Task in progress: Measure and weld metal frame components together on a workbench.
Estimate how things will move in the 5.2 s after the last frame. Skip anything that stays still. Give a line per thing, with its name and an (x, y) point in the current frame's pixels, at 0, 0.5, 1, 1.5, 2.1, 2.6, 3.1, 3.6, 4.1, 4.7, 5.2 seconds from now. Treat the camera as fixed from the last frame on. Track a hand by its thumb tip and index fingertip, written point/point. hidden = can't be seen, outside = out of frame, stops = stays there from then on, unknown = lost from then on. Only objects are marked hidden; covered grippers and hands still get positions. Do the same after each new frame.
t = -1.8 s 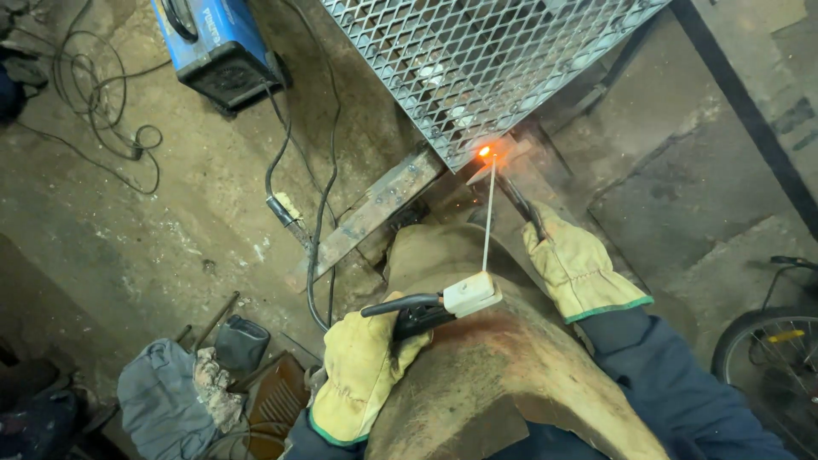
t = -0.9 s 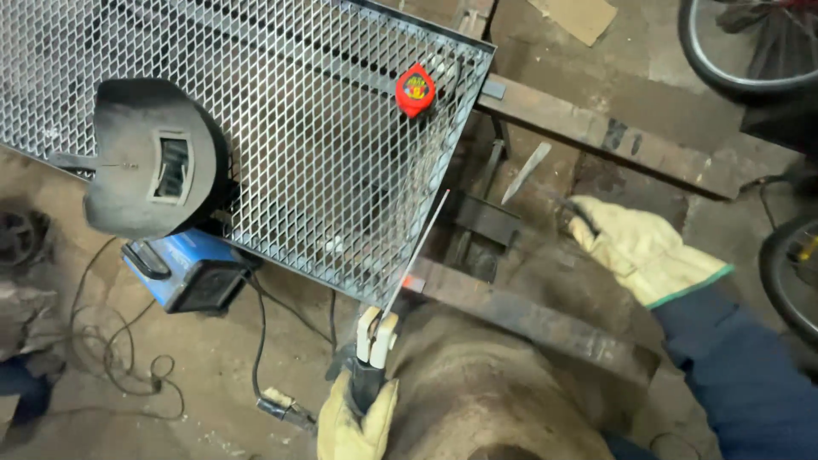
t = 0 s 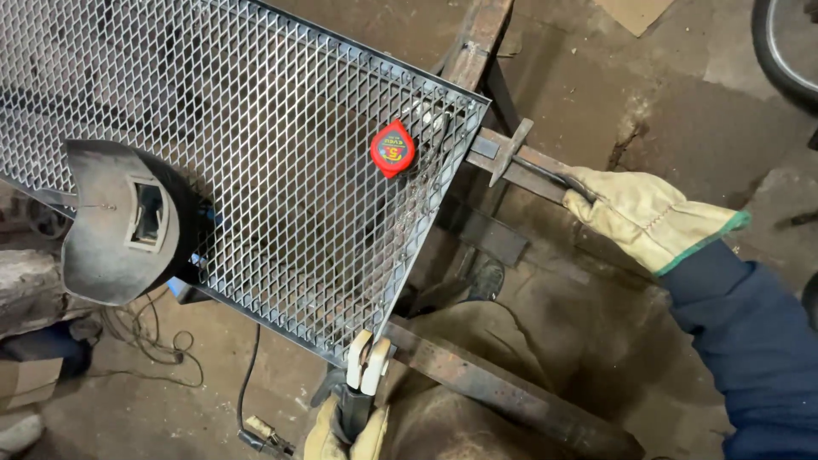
electrode holder with welding rod: (359, 390) (368, 385) (459, 327) (469, 306) (462, 300) (464, 303) (469, 299) (469, 300) (468, 299) (471, 295) (476, 303)
left hand: (380, 352)/(378, 342) (380, 362)/(380, 338) (444, 367)/(431, 322) (457, 338)/(437, 297) (453, 335)/(430, 297) (456, 336)/(437, 300) (460, 336)/(430, 298) (460, 337)/(427, 301) (460, 335)/(428, 301) (462, 331)/(432, 296) (465, 337)/(443, 298)
right hand: (571, 197)/(562, 173) (568, 195)/(560, 174) (569, 198)/(562, 179) (569, 201)/(560, 177) (569, 196)/(560, 173) (565, 183)/(559, 167) (561, 183)/(556, 166) (559, 183)/(554, 166) (559, 183)/(553, 165) (574, 184)/(567, 157) (581, 201)/(572, 170)

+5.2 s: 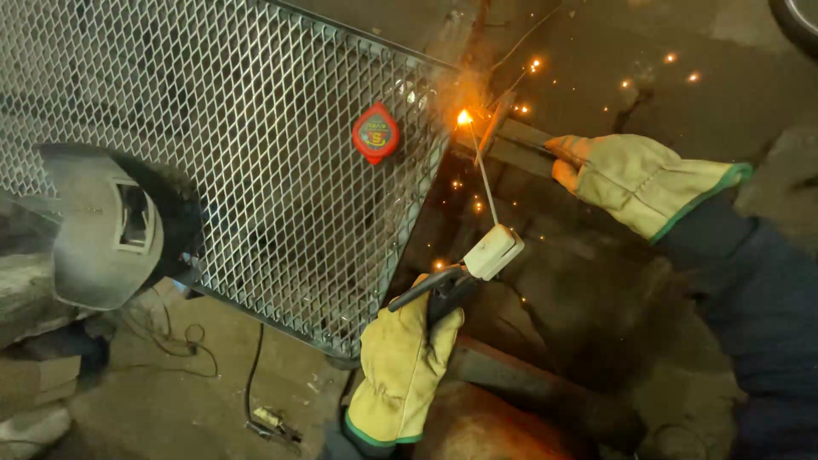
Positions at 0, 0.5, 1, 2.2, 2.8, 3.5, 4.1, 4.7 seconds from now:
electrode holder with welding rod: (468, 276) (467, 271) (467, 267) (460, 262) (457, 259) (463, 263) (377, 362) outside
chipping hammer with spring handle: (539, 149) (540, 146) (538, 146) (534, 134) (530, 134) (528, 139) (532, 175) (305, 206)
left hand: (458, 310)/(435, 273) (457, 308)/(430, 270) (457, 304)/(432, 268) (454, 299)/(424, 267) (450, 294)/(425, 271) (454, 298)/(441, 261) (391, 363)/(374, 343) outside/(262, 459)
right hand: (566, 173)/(556, 145) (568, 168)/(551, 151) (559, 164)/(544, 146) (558, 162)/(548, 149) (578, 161)/(562, 145) (563, 162)/(541, 149) (495, 174)/(497, 157) (309, 211)/(316, 202)

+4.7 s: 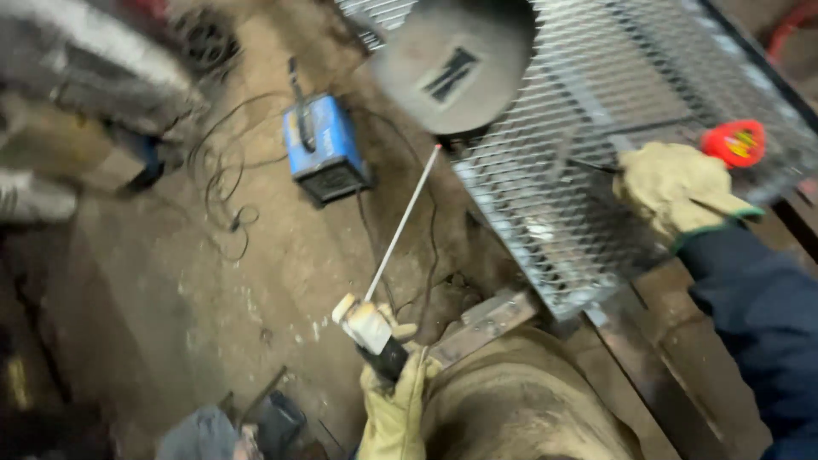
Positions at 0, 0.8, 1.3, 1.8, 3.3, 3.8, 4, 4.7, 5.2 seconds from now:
electrode holder with welding rod: (381, 348) (344, 306) (481, 314) (436, 314) (552, 406) (578, 425) (556, 395) (543, 376) (545, 376)
chipping hammer with spring handle: (603, 167) (685, 207) (756, 242) (756, 242) hidden hidden hidden hidden hidden
black handheld welding shield: (454, 66) (599, 134) (641, 365) (568, 290) (798, 358) (814, 372) (798, 373) (793, 373) (673, 351)
left hand: (419, 352)/(398, 327) (386, 324)/(390, 312) (527, 375)/(510, 327) (492, 349)/(479, 332) (549, 431)/(535, 403) (557, 440)/(539, 403) (545, 420)/(523, 397) (527, 395)/(508, 380) (516, 397)/(500, 369)
right hand: (585, 171)/(591, 169) (719, 169)/(701, 173) (761, 336)/(740, 307) (544, 438)/(528, 417) (696, 445)/(691, 448) (698, 452)/(690, 455) (693, 459)/outside outside/(675, 459) outside

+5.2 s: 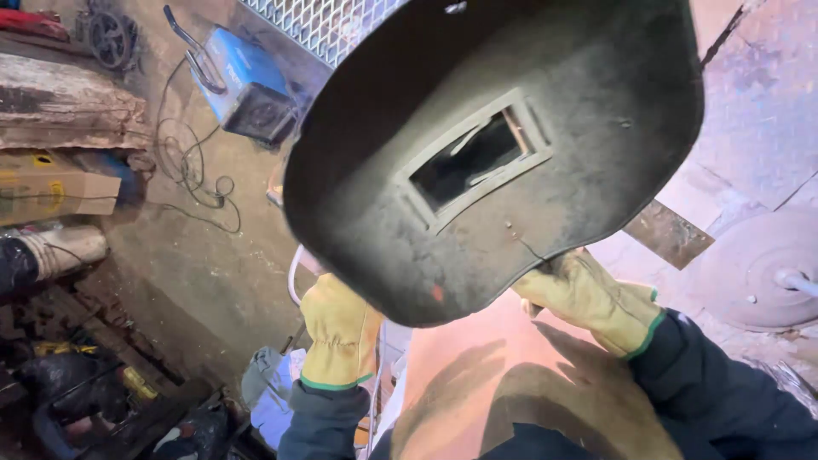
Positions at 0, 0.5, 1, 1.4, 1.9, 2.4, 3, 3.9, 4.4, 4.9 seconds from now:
electrode holder with welding rod: (409, 246) (408, 246) (407, 246) (404, 243) (407, 244) (411, 246) (409, 242) (378, 267) (408, 241) (380, 267)
black handheld welding shield: (492, 153) (476, 156) (600, 89) (579, 95) (485, 138) (547, 104) (580, 93) (503, 131) (618, 75) (503, 134)
left hand: (393, 278)/(370, 262) (393, 280)/(370, 267) (401, 269)/(374, 264) (400, 269)/(377, 257) (382, 269)/(367, 270) (393, 266)/(380, 260) (405, 270)/(380, 260) (399, 267)/(378, 252) (403, 267)/(380, 253) (406, 265)/(379, 253)
right hand: (513, 274)/(511, 274) (506, 278)/(497, 268) (560, 237)/(551, 246) (550, 240)/(542, 249) (512, 264)/(507, 265) (534, 279)/(521, 252) (557, 243)/(549, 249) (530, 269)/(525, 238) (567, 228)/(558, 241) (524, 263)/(523, 273)

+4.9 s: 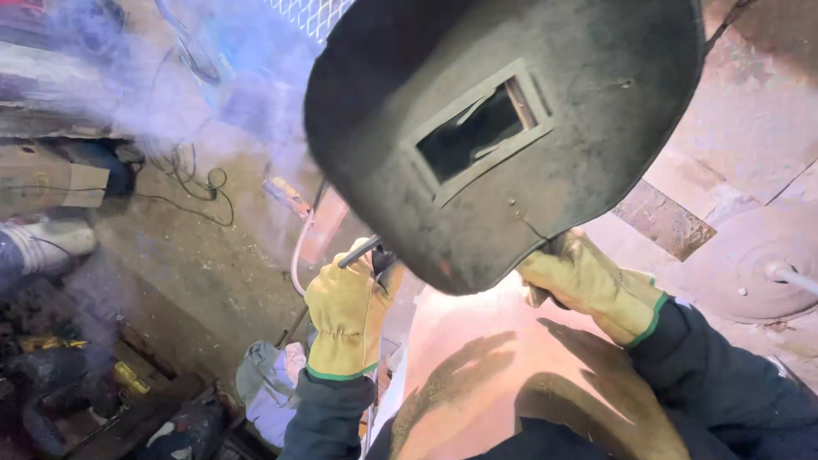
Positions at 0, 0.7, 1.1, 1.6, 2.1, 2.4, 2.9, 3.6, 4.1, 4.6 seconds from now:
electrode holder with welding rod: (378, 258) (410, 235) (409, 234) (378, 268) (408, 240) (410, 240) (412, 253) (375, 225) (572, 204) (692, 147)
black handheld welding shield: (498, 128) (594, 78) (591, 85) (490, 141) (547, 110) (631, 85) (657, 85) outside outside outside
left hand: (403, 257)/(378, 245) (405, 262)/(376, 253) (404, 261)/(380, 249) (406, 261)/(382, 251) (401, 262)/(379, 259) (404, 265)/(383, 250) (396, 271)/(366, 259) (341, 244)/(354, 224) (562, 238)/(536, 208) (672, 178)/(640, 151)
right hand: (518, 253)/(518, 264) (553, 232)/(546, 240) (555, 232)/(549, 250) (515, 266)/(515, 273) (547, 268)/(544, 265) (572, 233)/(561, 242) (593, 244)/(581, 254) (703, 241)/(678, 231) outside/(801, 142) outside

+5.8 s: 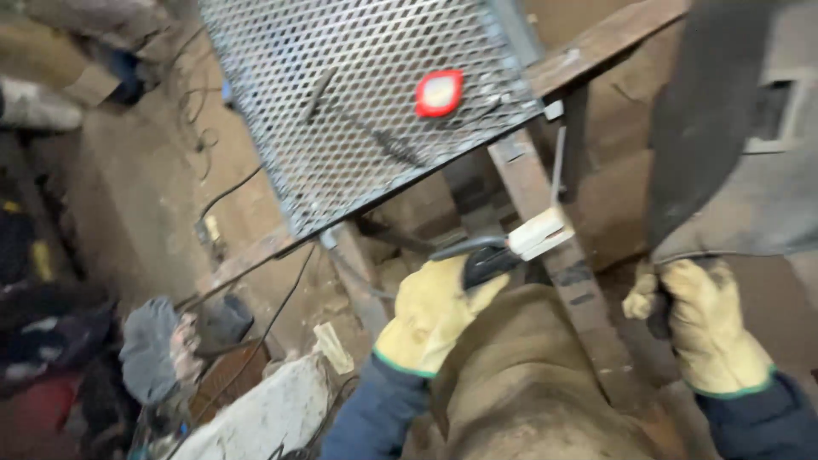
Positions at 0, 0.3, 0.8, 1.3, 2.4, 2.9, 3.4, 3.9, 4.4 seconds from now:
electrode holder with welding rod: (511, 252) (519, 251) (264, 328) outside (88, 90) (229, 112) (225, 164) (221, 219) (181, 238)
black handheld welding shield: (748, 128) (789, 125) hidden hidden (247, 179) (70, 12) (38, 8) stops
left hand: (509, 279)/(496, 243) (514, 279)/(497, 246) (271, 343)/(253, 323) (69, 317)/(125, 309) (120, 115)/(133, 129) (219, 119)/(229, 133) (230, 188)/(242, 193) (226, 167)/(229, 171) (173, 249)/(183, 227)

